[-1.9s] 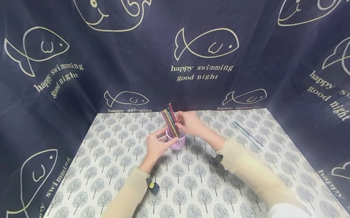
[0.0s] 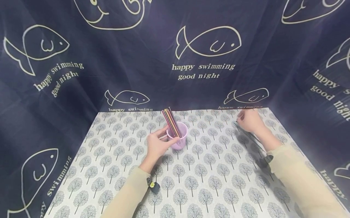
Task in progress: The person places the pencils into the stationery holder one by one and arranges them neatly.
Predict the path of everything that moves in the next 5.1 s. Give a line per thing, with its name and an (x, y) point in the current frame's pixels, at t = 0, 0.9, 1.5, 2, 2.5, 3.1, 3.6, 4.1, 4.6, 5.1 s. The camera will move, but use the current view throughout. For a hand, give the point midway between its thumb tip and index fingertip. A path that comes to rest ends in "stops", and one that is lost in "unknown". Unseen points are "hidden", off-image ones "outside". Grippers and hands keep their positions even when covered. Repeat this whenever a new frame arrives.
teal pencil: (244, 134) (239, 130) (236, 127) (210, 105) (183, 110) (177, 121) (176, 122) (176, 123) hidden hidden
right hand: (243, 117) (249, 133) (242, 127) (215, 102) (188, 108) (181, 118) (180, 120) (183, 117) (220, 108) (247, 121)

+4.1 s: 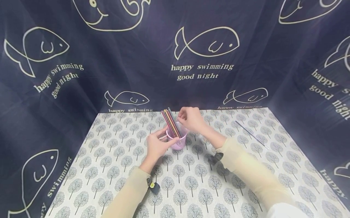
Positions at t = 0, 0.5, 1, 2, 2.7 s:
dark purple pencil: (249, 133) (249, 133) (249, 133) (224, 107) (185, 110)
right hand: (182, 117) (220, 108) (246, 121) (228, 101) (191, 104)

